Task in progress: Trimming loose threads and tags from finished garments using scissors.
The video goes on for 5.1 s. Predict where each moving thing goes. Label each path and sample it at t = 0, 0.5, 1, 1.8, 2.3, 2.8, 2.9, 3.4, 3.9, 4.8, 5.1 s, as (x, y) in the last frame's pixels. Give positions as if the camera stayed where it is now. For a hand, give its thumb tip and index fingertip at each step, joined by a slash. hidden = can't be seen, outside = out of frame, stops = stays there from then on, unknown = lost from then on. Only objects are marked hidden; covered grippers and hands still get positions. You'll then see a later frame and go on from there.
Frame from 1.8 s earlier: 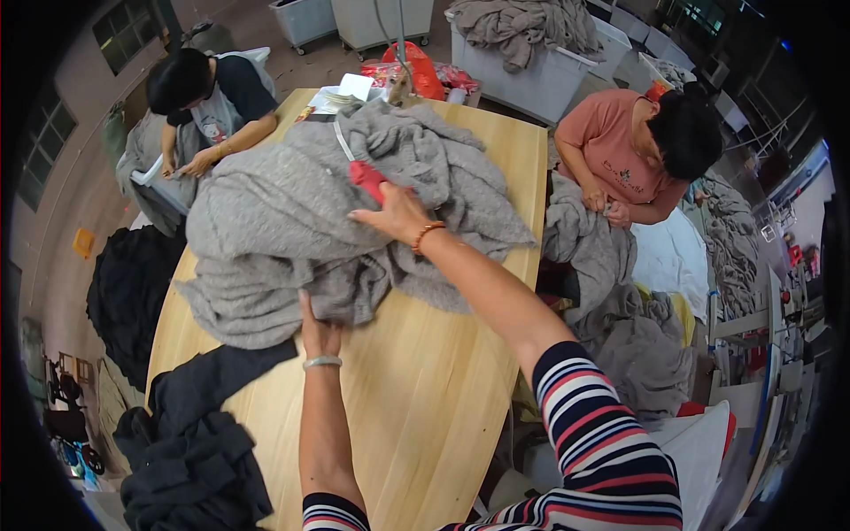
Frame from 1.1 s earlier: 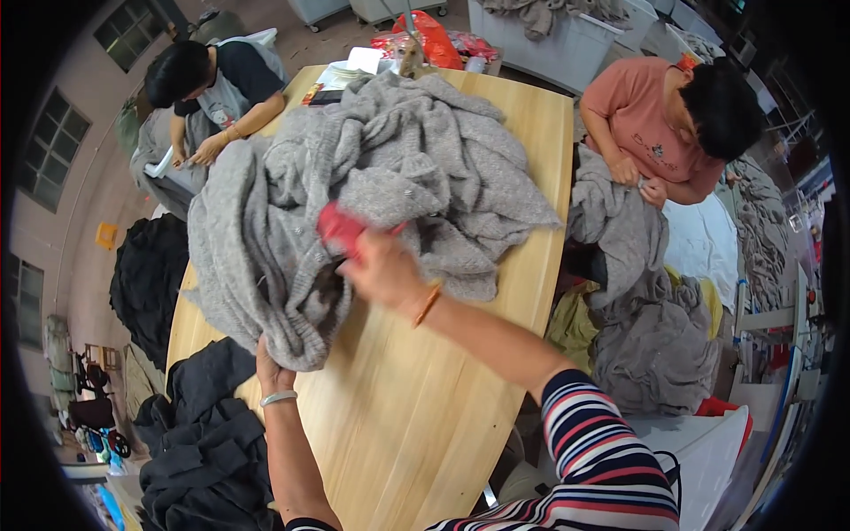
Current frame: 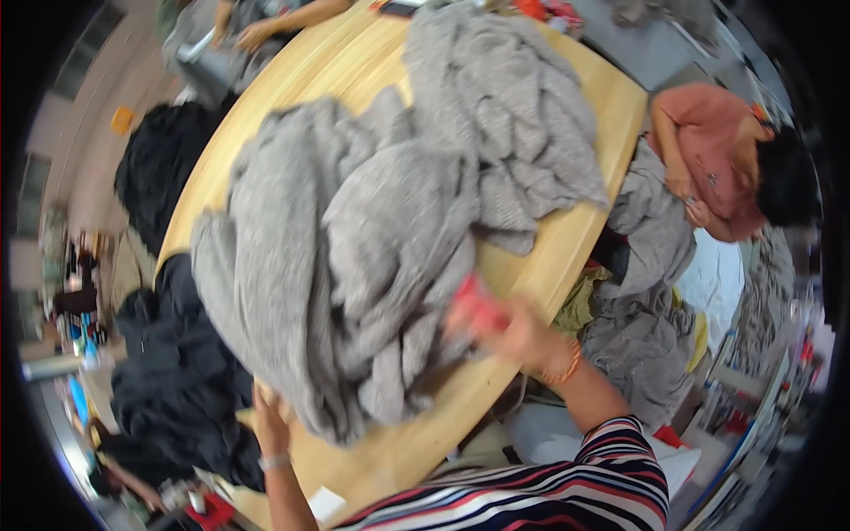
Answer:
red air blow gun with metal nozzle: (475, 307) (451, 305) (428, 442) (566, 347) (668, 348) (388, 331) (393, 293) (332, 392) (201, 194) (387, 488) (377, 494)
pile of grey knit cardigans: (339, 265) (344, 296) (353, 370) (331, 467) stops
grey knit cardigan: hidden (314, 265) (320, 333) (324, 369) (330, 376) (294, 417) (278, 443) (249, 423) (253, 396) (280, 375) (289, 379)
left hand: (267, 399)/(261, 382) (297, 319)/(289, 304) (288, 405)/(284, 382) (262, 450)/(265, 443) (283, 455)/(285, 454) (273, 483)/(269, 469) (260, 511)/(249, 486) (227, 495)/(219, 480) (273, 485)/(272, 474) (302, 429)/(298, 415) (311, 435)/(306, 424)
right hand: (467, 330)/(454, 313) (437, 322)/(434, 308) (418, 457)/(404, 438) (550, 364)/(562, 364) (628, 367)/(635, 363) (405, 364)/(393, 344) (404, 335)/(404, 330) (353, 416)/(336, 389) (216, 227)/(241, 187) (402, 495)/(395, 481) (395, 504)/(389, 494)

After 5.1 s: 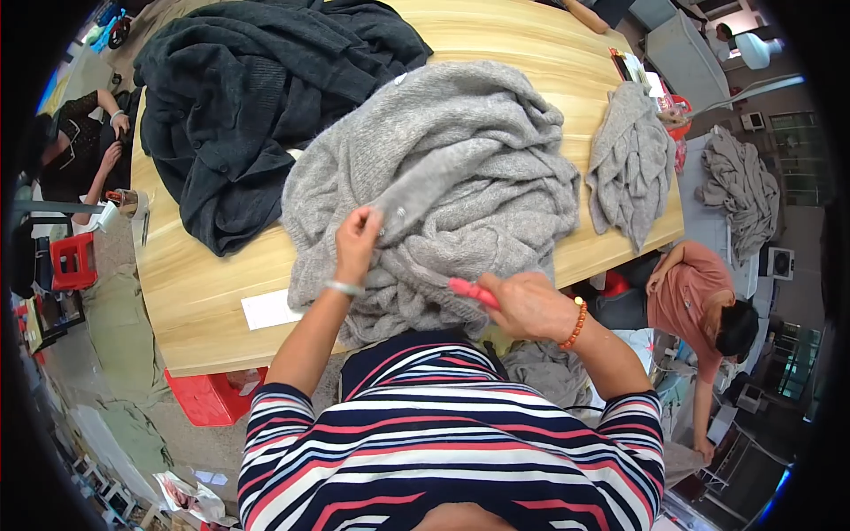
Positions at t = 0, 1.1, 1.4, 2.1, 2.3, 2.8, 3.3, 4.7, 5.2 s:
red air blow gun with metal nozzle: (473, 292) (582, 208) (537, 211) (692, 299) (649, 312) (619, 261) (518, 171) (792, 311) (607, 251)
grey knit cardigan: (425, 159) (452, 169) (464, 156) (600, 215) (633, 176) (502, 216) (478, 226) (644, 276) (526, 194)
left hand: (381, 219)/(375, 208) (514, 337)/(534, 326) (425, 221)/(433, 212) (538, 58)/(541, 60) outside (472, 320)/(432, 314) (480, 258)/(487, 269) (564, 241)/(577, 219) (369, 151)/(399, 134)
right hand: (487, 310)/(489, 295) (559, 217)/(553, 208) (517, 231)/(527, 226) (647, 334)/(665, 279) (605, 354)/(624, 297) (596, 274)/(591, 261) (506, 202)/(514, 196) (762, 330)/(763, 314) (596, 268)/(604, 259)

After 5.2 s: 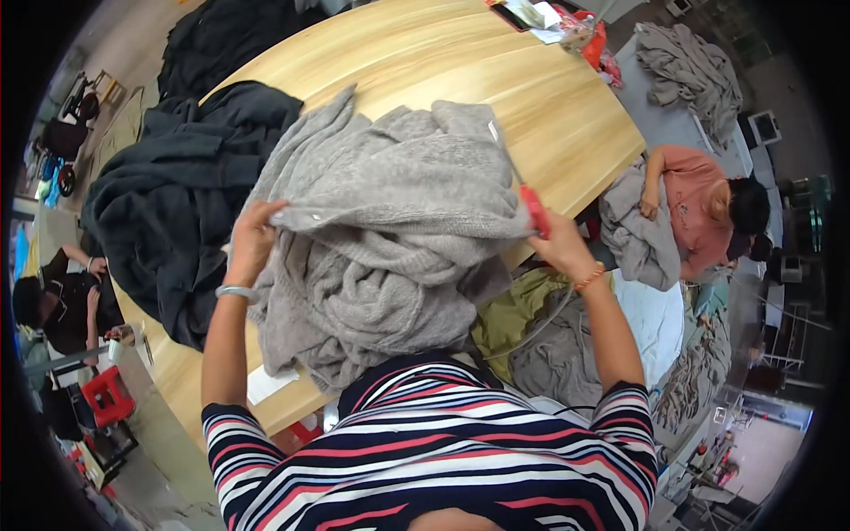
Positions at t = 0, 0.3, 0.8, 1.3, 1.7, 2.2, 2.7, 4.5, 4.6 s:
red air blow gun with metal nozzle: (534, 211) (530, 221) (536, 287) (464, 313) (410, 299) (460, 258) (689, 175) outside outside
grey knit cardigan: (412, 199) (409, 200) (408, 211) (401, 208) (406, 212) (402, 212) (562, 202) (401, 125) (397, 130)
left hand: (266, 228)/(282, 202) (342, 245)/(343, 210) (406, 289)/(423, 259) (376, 261)/(379, 246) (320, 231)/(306, 211) (352, 265)/(354, 248) (485, 246)/(484, 203) (356, 100)/(342, 78) (340, 91)/(333, 78)
right hand: (528, 235)/(534, 221) (532, 245)/(545, 234) (538, 297)/(538, 272) (475, 329)/(478, 309) (423, 317)/(427, 298) (440, 295)/(448, 257) (653, 219)/(668, 194) (353, 25)/(372, 13) (366, 34)/(386, 23)

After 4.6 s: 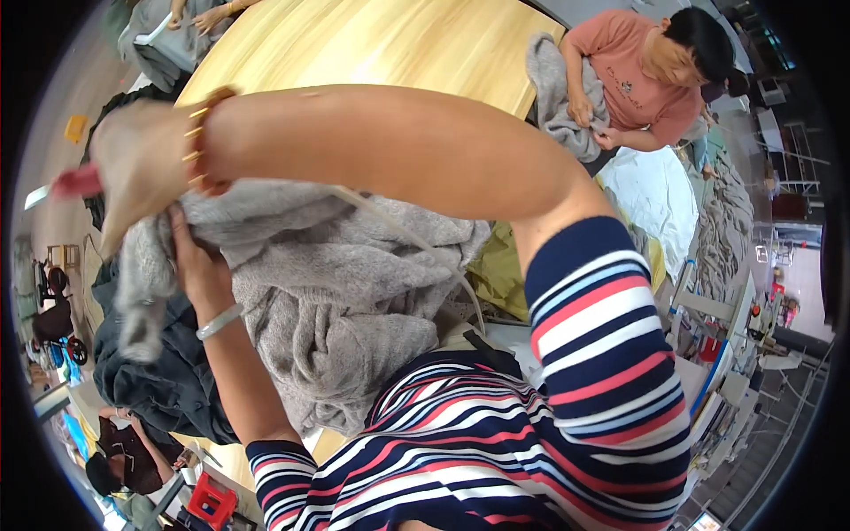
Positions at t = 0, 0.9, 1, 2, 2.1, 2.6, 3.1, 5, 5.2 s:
red air blow gun with metal nozzle: (77, 183) (465, 284) (467, 297) (464, 251) (464, 240) (415, 287) (427, 350) (417, 338) (420, 340)
grey knit cardigan: (239, 219) (293, 272) (295, 282) (288, 274) (291, 274) (248, 333) (250, 349) (280, 314) (274, 319)
left hand: (178, 217)/(172, 200) (141, 347)/(145, 328) (140, 348)/(143, 329) (270, 293)/(247, 274) (277, 316)/(261, 296) (315, 385)/(309, 369) (333, 347)/(335, 345) (331, 319)/(335, 313) (324, 325)/(327, 316)
right hand: (123, 212)/(141, 162) (478, 305)/(449, 276) (481, 317)/(452, 291) (464, 258)/(451, 237) (457, 252)/(445, 235) (413, 299)/(404, 281) (430, 360)/(438, 341) stops

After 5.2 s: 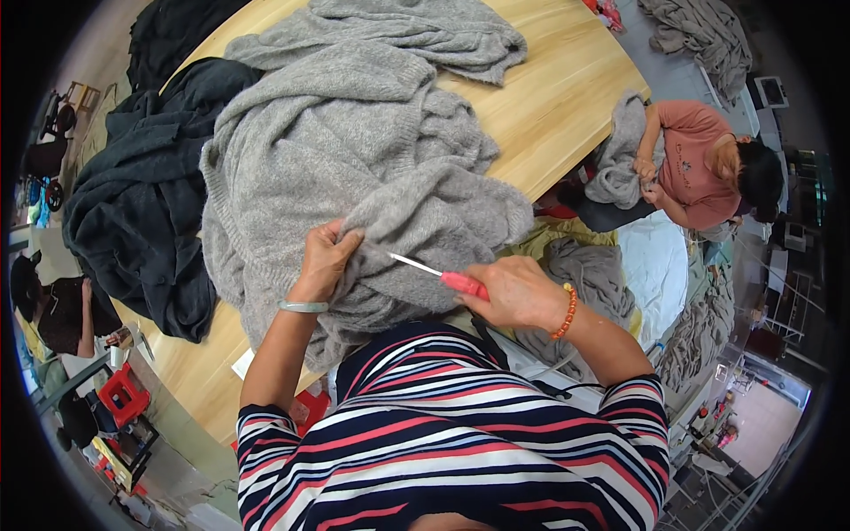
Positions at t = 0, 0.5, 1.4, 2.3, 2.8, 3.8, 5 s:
red air blow gun with metal nozzle: (464, 284) (465, 308) (454, 262) (501, 148) (475, 204) (436, 284) (471, 180)
grey knit cardigan: (361, 186) (343, 204) (325, 205) (460, 156) (632, 99) (599, 100) (599, 100)
grey knit cardigan: hidden hidden hidden (310, 151) (310, 151) (356, 273) (382, 196)
left hand: (361, 236)/(367, 229) (321, 294)/(319, 281) (284, 236)/(285, 233) (576, 335)/(596, 321) (291, 224)/(273, 192) (333, 276)/(343, 253) (310, 214)/(304, 189)
right hand: (468, 299)/(475, 287) (456, 320)/(458, 298) (427, 276)/(447, 268) (485, 175)/(481, 138) (714, 52)/(715, 48) (417, 332)/(434, 278) (472, 205)/(478, 185)

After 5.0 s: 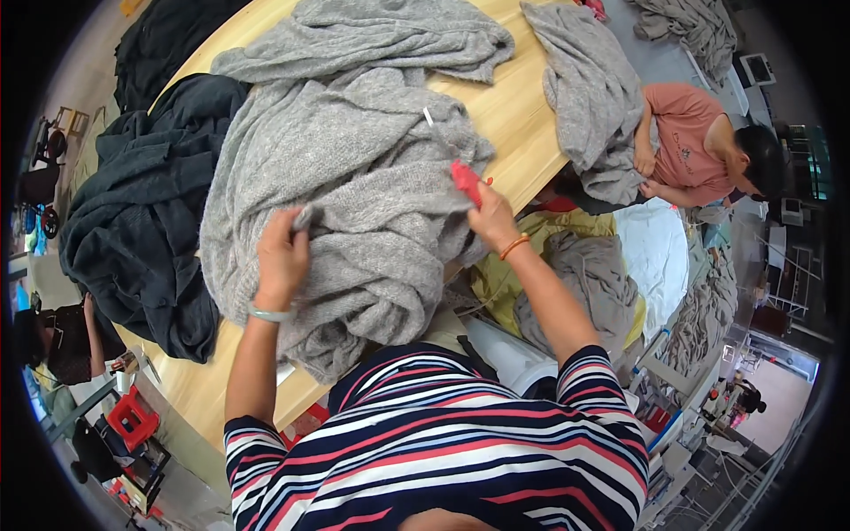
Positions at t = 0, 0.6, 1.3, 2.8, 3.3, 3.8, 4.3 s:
red air blow gun with metal nozzle: (466, 182) (506, 147) (502, 262) (449, 157) (456, 163) (473, 285) (413, 345)
grey knit cardigan: (379, 206) (379, 211) (346, 215) (268, 242) (344, 223) (362, 214) (335, 233)
left hand: (307, 229)/(299, 204) (291, 274)/(281, 256) (427, 258)/(416, 213) (287, 264)/(286, 242) (330, 342)/(332, 323) (378, 260)/(375, 228) (332, 321)/(322, 294)
right hand: (469, 207)/(474, 186) (505, 162)/(524, 164) (508, 279)/(514, 257) (433, 177)/(446, 180) (457, 180)/(472, 175) (480, 298)/(489, 279) (427, 357)/(433, 337)

